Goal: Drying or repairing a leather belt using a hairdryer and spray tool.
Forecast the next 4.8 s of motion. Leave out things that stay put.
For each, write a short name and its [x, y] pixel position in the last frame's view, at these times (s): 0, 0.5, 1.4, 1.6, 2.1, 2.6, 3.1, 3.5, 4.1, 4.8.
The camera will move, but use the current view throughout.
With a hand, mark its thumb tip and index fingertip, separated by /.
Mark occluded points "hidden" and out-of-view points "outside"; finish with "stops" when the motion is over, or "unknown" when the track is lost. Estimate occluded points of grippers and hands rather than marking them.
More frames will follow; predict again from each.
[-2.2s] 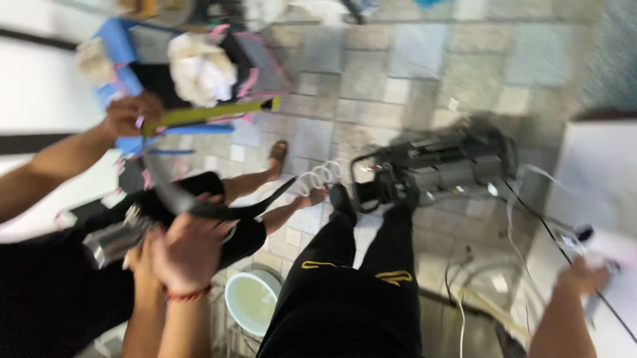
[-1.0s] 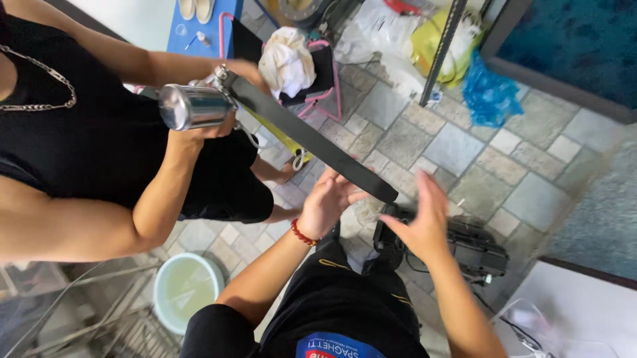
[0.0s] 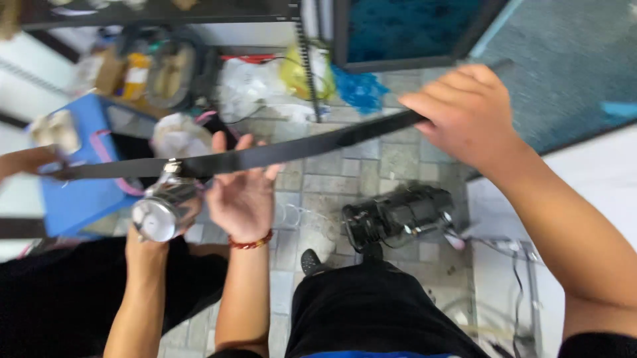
black leather belt: [259, 156] [306, 103] [163, 122] [166, 120] [173, 126] [166, 127] [151, 135] [129, 136] [129, 132] [120, 127]
left hand: [213, 182]/[220, 134] [279, 162]/[302, 133] [273, 148]/[288, 116] [287, 147]/[280, 114] [265, 152]/[259, 120] [258, 154]/[254, 122] [215, 166]/[247, 122] [218, 155]/[221, 130] [230, 147]/[231, 125] [225, 137]/[225, 116]
right hand: [416, 124]/[406, 103] [443, 111]/[437, 87] [347, 143]/[349, 124] [338, 148]/[341, 126] [425, 115]/[387, 123] [410, 135]/[397, 149] [411, 141]/[393, 153] [380, 145]/[367, 163] [398, 171]/[359, 159] [405, 148]/[358, 130]

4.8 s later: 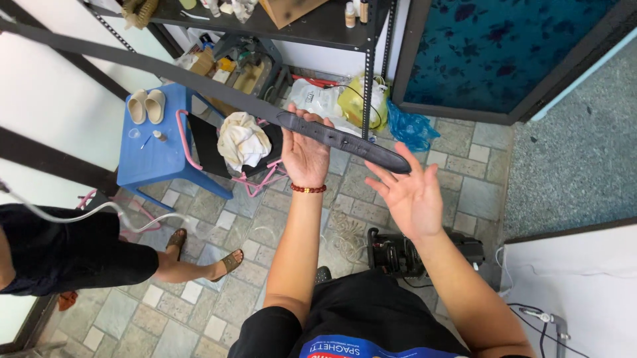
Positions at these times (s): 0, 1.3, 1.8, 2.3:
right hand: [437, 164]/[398, 143] [490, 287]/[490, 291] [536, 274]/[537, 270] [533, 227]/[533, 234]

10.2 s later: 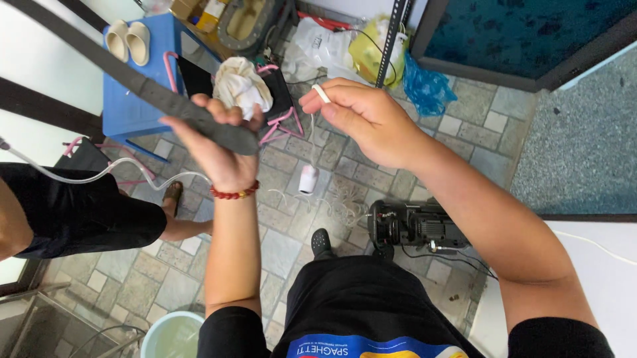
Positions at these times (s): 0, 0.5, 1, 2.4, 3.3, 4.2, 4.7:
black leather belt: [139, 85] [106, 80] [108, 88] [161, 121] [157, 82] [119, 47] [107, 45]
pink and white hairdryer: [309, 179] [333, 230] hidden [345, 4] [279, 17] [402, 144] [534, 192]
left hand: [158, 120]/[199, 104] [144, 113]/[199, 108] [146, 130]/[200, 133] [237, 178]/[279, 180] [224, 176]/[278, 160] [187, 87]/[184, 51] [181, 81]/[173, 53]
right hand: [324, 111]/[307, 109] [286, 137]/[268, 137] [294, 225]/[281, 213] [345, 109]/[343, 106] [248, 123]/[242, 138] [416, 242]/[418, 224] [447, 275]/[468, 220]

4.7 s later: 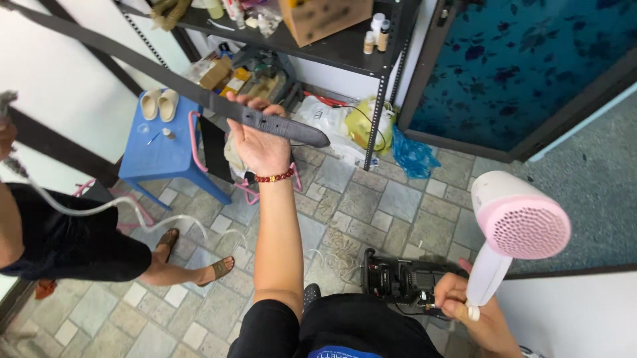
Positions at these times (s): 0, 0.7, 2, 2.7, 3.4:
black leather belt: [179, 85] [176, 83] [191, 80] [183, 51] [178, 57]
pink and white hairdryer: [513, 224] [489, 218] [392, 115] [398, 73] [388, 68]
left hand: [225, 117]/[226, 96] [224, 115]/[223, 92] [247, 114]/[249, 92] [232, 80]/[232, 54] [251, 93]/[261, 69]
right hand: [446, 305]/[460, 252] [439, 319]/[458, 242] [357, 148]/[365, 136] [344, 115]/[361, 105] [335, 111]/[349, 104]

